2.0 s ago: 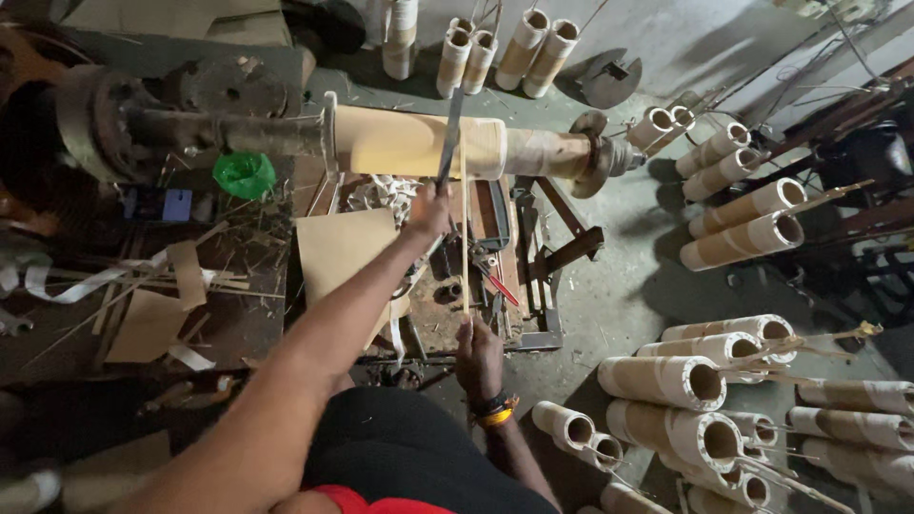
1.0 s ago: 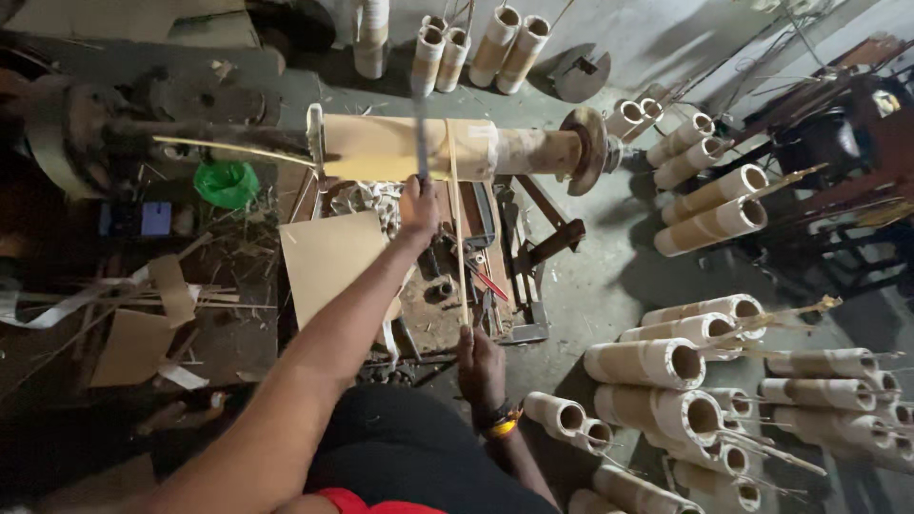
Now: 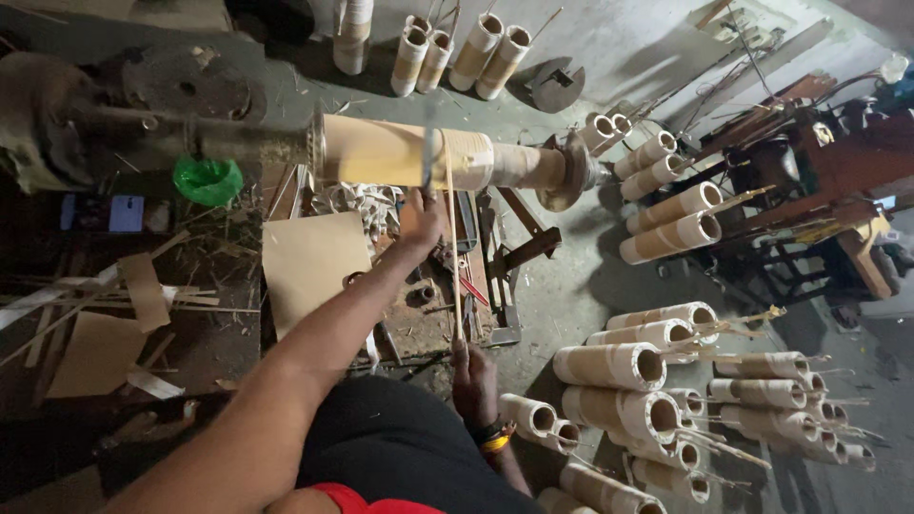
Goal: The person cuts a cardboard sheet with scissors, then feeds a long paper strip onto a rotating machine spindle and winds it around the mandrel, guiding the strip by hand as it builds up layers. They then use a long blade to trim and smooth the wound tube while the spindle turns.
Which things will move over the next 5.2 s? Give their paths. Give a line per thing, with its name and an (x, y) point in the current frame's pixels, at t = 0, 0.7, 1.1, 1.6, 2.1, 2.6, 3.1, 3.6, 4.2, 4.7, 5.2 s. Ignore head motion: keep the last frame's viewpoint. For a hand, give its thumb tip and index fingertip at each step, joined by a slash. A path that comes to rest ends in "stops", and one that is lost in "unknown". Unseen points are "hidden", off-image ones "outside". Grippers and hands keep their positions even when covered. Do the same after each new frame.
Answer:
long flat metal blade: (428, 148) (425, 144) (429, 148) (416, 147) (405, 149) (390, 142) (405, 150) (421, 151) (402, 140) (415, 149) (407, 152)
long narrow paper strip: (454, 246) (454, 248) (449, 231) (441, 258) (440, 262) (439, 261) (437, 262) (436, 263) (434, 259) (431, 260) (428, 255)
left hand: (438, 196)/(433, 191) (437, 189)/(432, 189) (432, 186)/(427, 186) (429, 189)/(427, 195) (424, 191)/(421, 194) (418, 191)/(419, 197) (420, 192)/(419, 196) (421, 197)/(419, 201) (417, 192)/(415, 198) (415, 195)/(412, 201) (410, 201)/(410, 204)
right hand: (462, 344)/(455, 361) (465, 346)/(455, 370) (458, 315)/(448, 337) (450, 369)/(441, 388) (451, 381)/(442, 399) (449, 384)/(440, 402) (447, 381)/(437, 399) (442, 372)/(432, 389) (440, 368)/(428, 385) (437, 367)/(427, 382) (435, 365)/(424, 377)

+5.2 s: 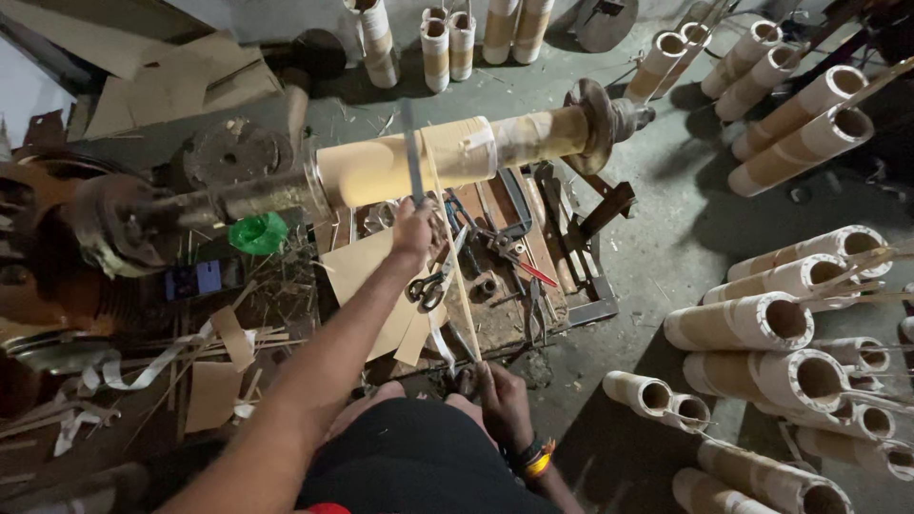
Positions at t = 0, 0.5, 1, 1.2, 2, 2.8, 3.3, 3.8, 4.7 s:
long flat metal blade: (413, 154) (403, 150) (415, 159) (408, 160) (393, 162) (405, 158) (393, 164) (409, 164) (405, 159)
long narrow paper strip: (453, 254) (447, 244) (448, 262) (442, 253) (442, 257) (439, 254) (439, 267) (436, 246) (434, 247)
right hand: (482, 366)/(476, 378) (468, 312)/(461, 337) (478, 370)/(473, 387) (466, 346)/(459, 364) (466, 353)/(461, 373) (463, 346)/(457, 366) (468, 378)/(461, 395) (458, 316)/(449, 339) (459, 337)/(451, 362)

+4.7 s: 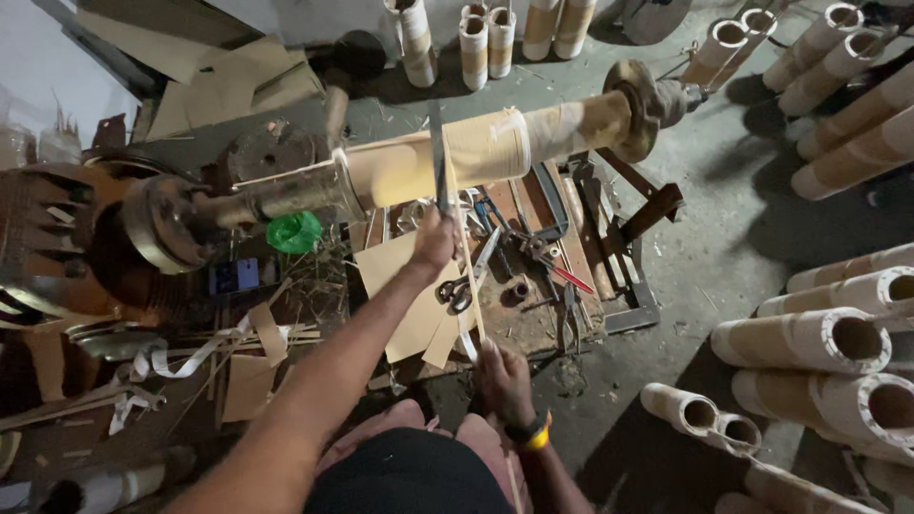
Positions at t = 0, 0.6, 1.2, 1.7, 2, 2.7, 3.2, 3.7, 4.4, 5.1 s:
long flat metal blade: (438, 158) (437, 161) (436, 159) (430, 157) (415, 166) (434, 156) (419, 165) (417, 165) (430, 161) (428, 160)
long narrow paper strip: (466, 250) (466, 269) (469, 279) (460, 248) (465, 266) (462, 253) (461, 264) (459, 266) (459, 267) (455, 260)
right hand: (490, 344)/(481, 369) (493, 383)/(487, 402) (494, 397)/(489, 413) (484, 342)/(478, 366) (489, 389)/(484, 405) (485, 345)/(480, 365) (487, 386)/(484, 402) (484, 382)/(484, 398) (481, 377)/(478, 392) (475, 352)/(470, 371)

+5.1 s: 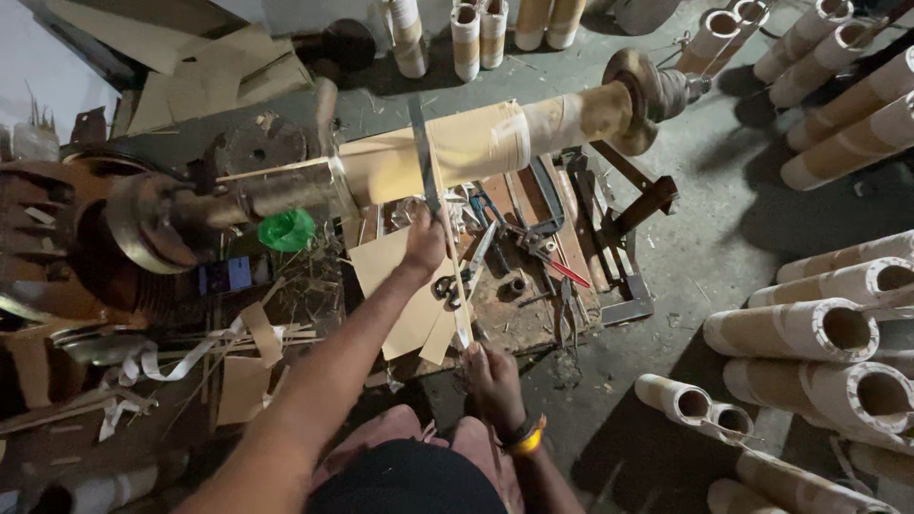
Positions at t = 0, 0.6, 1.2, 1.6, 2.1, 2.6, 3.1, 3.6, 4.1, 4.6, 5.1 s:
long flat metal blade: (424, 154) (403, 156) (410, 150) (416, 153) (409, 157) (403, 160) (398, 153) (404, 158) (418, 163) (426, 161) (416, 152)
long narrow paper strip: (454, 257) (452, 268) (447, 247) (451, 275) (445, 253) (445, 259) (456, 281) (456, 253) (459, 272) (461, 272) (460, 261)
right hand: (476, 351)/(471, 370) (480, 394)/(475, 413) (470, 349)/(469, 367) (477, 393)/(476, 407) (470, 363)/(468, 380) (471, 373)/(469, 395) (480, 404)/(476, 416) (483, 386)/(478, 405) (481, 386)/(477, 407) (485, 401)/(481, 421) (488, 402)/(484, 423)

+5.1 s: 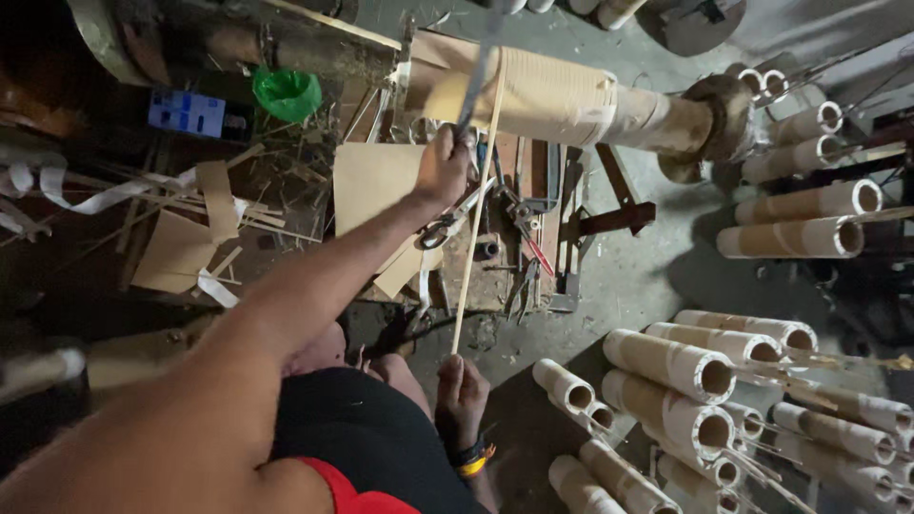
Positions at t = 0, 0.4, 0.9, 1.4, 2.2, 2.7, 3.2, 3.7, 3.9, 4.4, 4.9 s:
long flat metal blade: (478, 74) (489, 77) (476, 66) (472, 83) (497, 74) (480, 69) (488, 85) (511, 82) (514, 83) (497, 89) (481, 72)
long narrow paper strip: (478, 211) (480, 221) (488, 217) (497, 206) (499, 211) (501, 206) (509, 204) (511, 209) (512, 213) (500, 226) (492, 209)
left hand: (468, 146)/(470, 148) (473, 147)/(473, 154) (483, 142)/(481, 140) (480, 130)/(484, 135) (487, 144)/(489, 146) (485, 162)/(482, 142) (487, 164)/(486, 153) (492, 175)/(486, 154) (494, 173)/(490, 156) (475, 169)/(474, 157) (471, 152)/(471, 143)
right hand: (457, 358)/(443, 374) (459, 361)/(446, 381) (468, 349)/(456, 365) (478, 354)/(465, 368) (491, 349)/(477, 362) (491, 348)/(478, 360) (489, 351)/(477, 362) (481, 349)/(470, 358) (478, 352)/(467, 362) (472, 356)/(458, 372) (468, 341)/(454, 358)

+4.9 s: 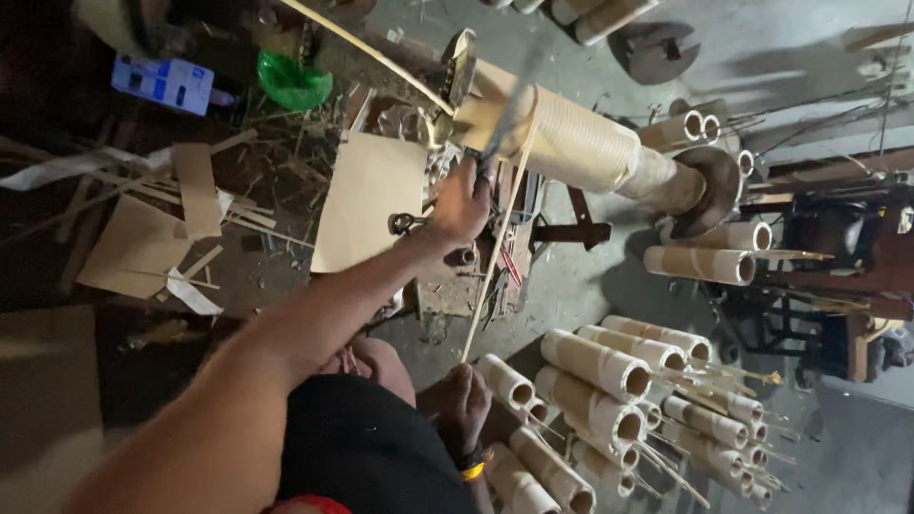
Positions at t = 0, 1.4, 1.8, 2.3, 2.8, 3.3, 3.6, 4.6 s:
long flat metal blade: (510, 106) (505, 101) (517, 111) (512, 108) (511, 117) (518, 103) (493, 90) (479, 91)
long narrow paper strip: (500, 240) (492, 236) (489, 244) (487, 239) (485, 239) (486, 237) (485, 233) (481, 229)
left hand: (487, 181)/(486, 171) (483, 168)/(486, 166) (484, 170)/(483, 172) (478, 172)/(478, 161) (476, 181)/(475, 186) (479, 166)/(478, 171) (480, 166)/(481, 169) (471, 177)/(475, 179)
right hand: (467, 366)/(449, 381) (462, 365)/(443, 380) (461, 363)/(442, 379) (456, 361)/(439, 377) (457, 356)/(440, 371) (457, 356)/(439, 372) (453, 357)/(435, 373) (447, 357)/(428, 374)

